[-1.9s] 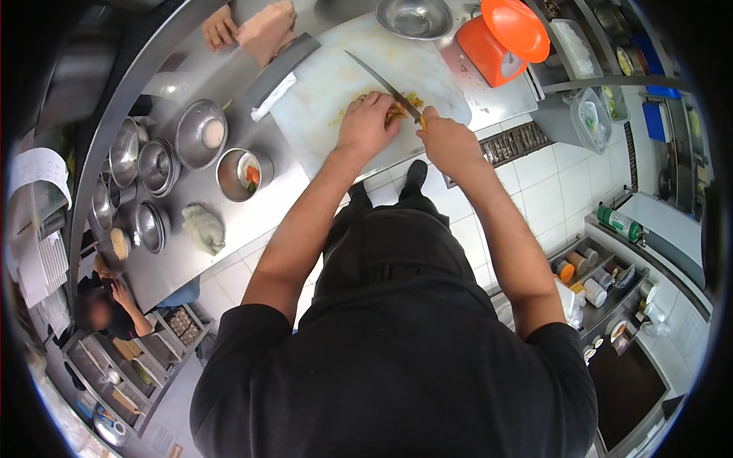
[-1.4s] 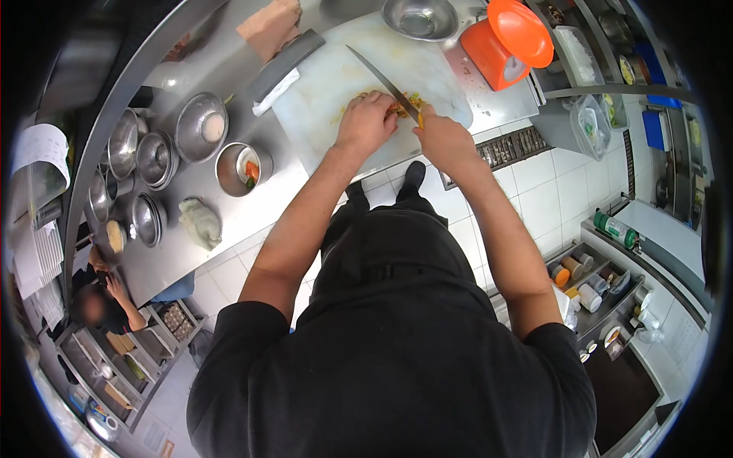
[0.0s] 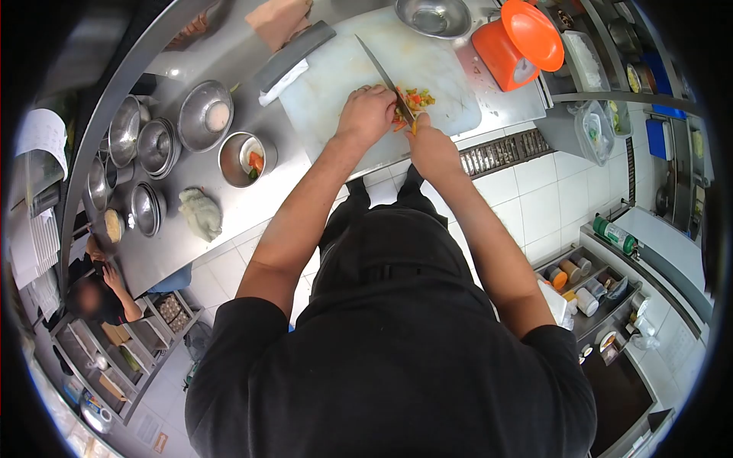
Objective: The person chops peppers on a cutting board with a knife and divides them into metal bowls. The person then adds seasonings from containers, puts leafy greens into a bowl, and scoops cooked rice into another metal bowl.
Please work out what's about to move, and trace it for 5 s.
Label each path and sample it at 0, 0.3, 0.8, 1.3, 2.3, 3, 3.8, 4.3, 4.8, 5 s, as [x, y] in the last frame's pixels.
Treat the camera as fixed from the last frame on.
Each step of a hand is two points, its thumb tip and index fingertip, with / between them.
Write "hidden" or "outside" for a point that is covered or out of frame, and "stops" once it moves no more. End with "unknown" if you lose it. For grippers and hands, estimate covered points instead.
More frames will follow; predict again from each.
chef's knife with yellow handle: [397, 97] [403, 103] [396, 96] [389, 94] [388, 112] [388, 117] [378, 110] [377, 104] [381, 111] [384, 115]
left hand: [393, 106]/[392, 101] [388, 106]/[388, 102] [384, 108]/[387, 102] [379, 112]/[381, 104] [379, 117]/[378, 111] [372, 118]/[371, 108] [372, 120]/[374, 116] [369, 111]/[370, 109] [367, 122]/[367, 112] [372, 125]/[373, 116]
right hand: [410, 134]/[423, 130] [417, 139]/[430, 134] [408, 132]/[424, 126] [401, 130]/[416, 123] [406, 156]/[419, 143] [410, 157]/[424, 148] [405, 145]/[415, 134] [405, 139]/[414, 127] [411, 145]/[421, 132] [415, 150]/[425, 136]

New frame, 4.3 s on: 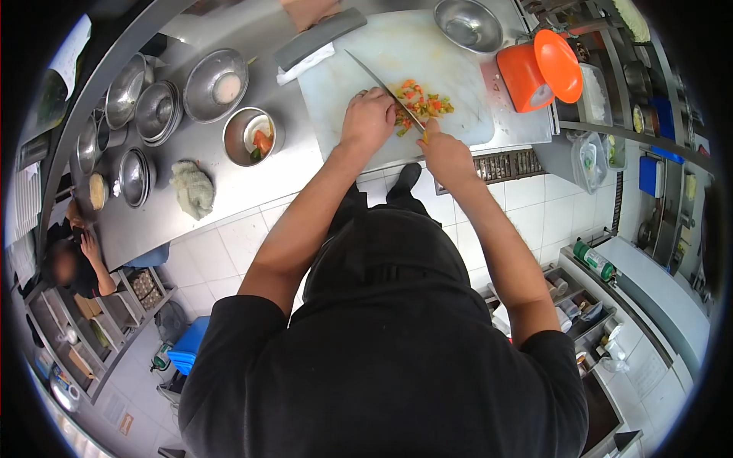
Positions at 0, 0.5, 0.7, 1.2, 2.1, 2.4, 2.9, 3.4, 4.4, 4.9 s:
chef's knife with yellow handle: [400, 103] [405, 111] [406, 115] [405, 116] [388, 102] [394, 114] [398, 118] [391, 106] [384, 109] [382, 108]
left hand: [391, 109]/[392, 107] [387, 119]/[389, 109] [391, 123]/[394, 115] [395, 123]/[396, 117] [387, 124]/[388, 118] [381, 122]/[378, 110] [376, 110]/[378, 107] [377, 115]/[382, 109] [381, 122]/[383, 119] [381, 126]/[383, 122]
right hand: [421, 143]/[432, 132] [429, 150]/[440, 139] [431, 155]/[443, 143] [425, 155]/[440, 146] [406, 135]/[417, 124] [417, 158]/[429, 149] [417, 160]/[431, 153] [408, 143]/[422, 129] [404, 148]/[419, 131] [398, 144]/[412, 128]

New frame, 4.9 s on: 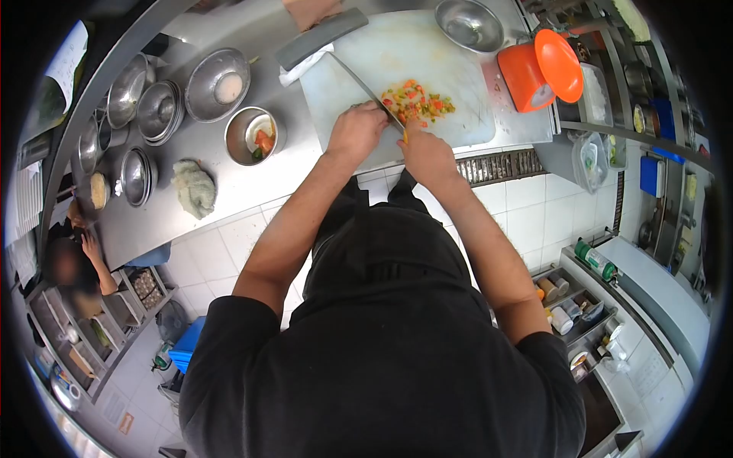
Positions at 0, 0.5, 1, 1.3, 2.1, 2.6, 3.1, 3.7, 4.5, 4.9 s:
chef's knife with yellow handle: [384, 108] [383, 104] [430, 97] [423, 109] [417, 118] [459, 123] [444, 130] [412, 124] [492, 48] [497, 57]
pile of diced peppers: [416, 103] [416, 103] [416, 103] [429, 98] [437, 104] [434, 105] [430, 108] [410, 98] [478, 7] [459, 30]
left hand: [383, 125]/[385, 121] [385, 122]/[385, 121] [404, 105]/[404, 100] [435, 109]/[425, 67] [445, 114]/[449, 76] [403, 76]/[402, 61] [443, 109]/[438, 81] [424, 93]/[425, 84] [511, 9]/[508, 5] [504, 14]/[494, 1]
right hand: [399, 144]/[413, 127] [400, 147]/[417, 136] [439, 134]/[456, 127] [443, 148]/[461, 138] [444, 156]/[459, 146] [466, 169]/[476, 174] [449, 167]/[449, 177] [413, 157]/[420, 163] [500, 72]/[503, 84] [504, 85]/[505, 96]

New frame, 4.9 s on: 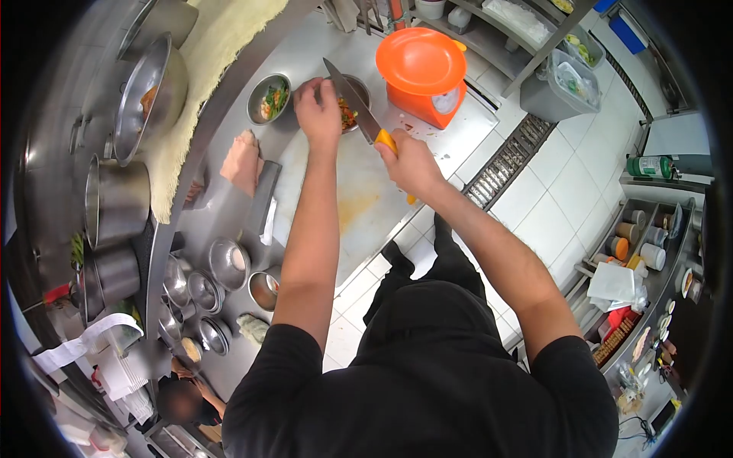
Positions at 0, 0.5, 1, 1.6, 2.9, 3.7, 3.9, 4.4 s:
chef's knife with yellow handle: [365, 119] [395, 143] [385, 211] [344, 213] [299, 239] stops
small straight-sided steel pot: [266, 290] [266, 290] [266, 290] [270, 286] [287, 294] [294, 294] stops
handful of red and green pepper pieces: hidden hidden hidden [275, 295] hidden hidden hidden [307, 302]
left hand: [332, 83]/[320, 77] [304, 77]/[295, 75] [306, 241]/[301, 239] [267, 307]/[271, 310] [269, 313]/[269, 314] [275, 309]/[274, 314] stops
right hand: [379, 146]/[394, 148] [417, 179]/[430, 182] [431, 225]/[440, 221] [396, 216]/[400, 196] [294, 303]/[291, 301] [302, 303]/[296, 300] [299, 310]/[293, 304] [293, 309]/[294, 307]

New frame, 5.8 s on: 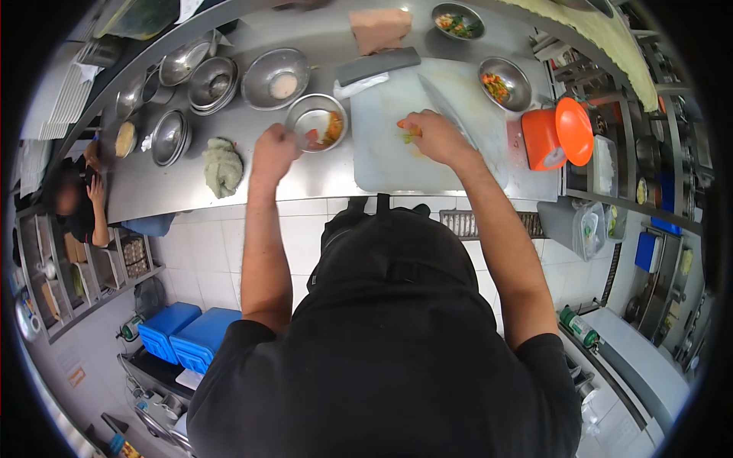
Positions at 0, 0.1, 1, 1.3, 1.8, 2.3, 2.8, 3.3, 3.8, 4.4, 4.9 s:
chef's knife with yellow handle: [454, 119] [454, 119] [460, 135] [449, 137] [439, 136] [432, 133] [429, 126] [435, 131] [440, 136] [433, 144] [434, 137]
small straight-sided steel pot: [316, 123] [305, 127] [297, 132] stops
handful of red and green pepper pieces: [409, 131] [409, 130] [424, 135] [425, 136] [424, 139] [426, 144] [429, 143] [431, 142] [424, 147] [429, 142] [431, 142]
left hand: [290, 135]/[288, 142] [284, 138]/[284, 146] [416, 141]/[423, 125] [419, 140]/[424, 129] [413, 142]/[414, 141] [419, 140]/[420, 138] [419, 142]/[419, 139] [420, 143]/[421, 141] [408, 144]/[416, 141] [418, 153]/[423, 153] [416, 155]/[423, 156]
right hand: [418, 134]/[408, 127] [424, 130]/[413, 119] [464, 174]/[473, 165] [449, 167]/[459, 165] [440, 171]/[451, 171] [432, 171]/[446, 172] [433, 169]/[446, 168] [437, 172]/[449, 172] [439, 174]/[451, 171] [435, 184]/[448, 183] [434, 173]/[447, 172]

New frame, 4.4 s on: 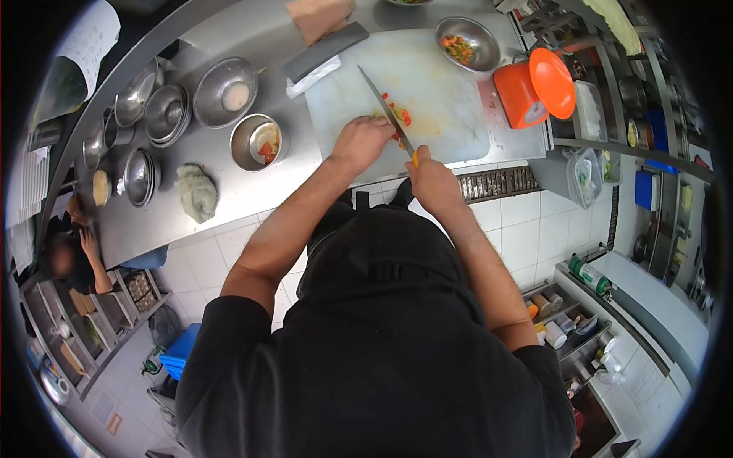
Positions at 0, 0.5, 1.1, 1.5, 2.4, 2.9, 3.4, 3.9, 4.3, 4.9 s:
chef's knife with yellow handle: [396, 127] [394, 120] [394, 122] [398, 121] [380, 120] [384, 125] [373, 140] [369, 138] [387, 132] [437, 125]
left hand: [386, 136]/[391, 134] [385, 139]/[392, 138] [383, 137]/[389, 136] [374, 131]/[382, 123] [372, 128]/[374, 125] [355, 136]/[361, 128] [363, 145]/[365, 139] [364, 144]/[363, 139] [377, 139]/[378, 134] [397, 132]/[418, 108]
right hand: [409, 166]/[424, 162] [406, 154]/[420, 149] [405, 160]/[418, 155] [410, 159]/[424, 155] [392, 156]/[406, 148] [399, 166]/[414, 159] [393, 177]/[406, 170] [388, 173]/[400, 167] [403, 165]/[414, 155] [445, 163]/[456, 160]

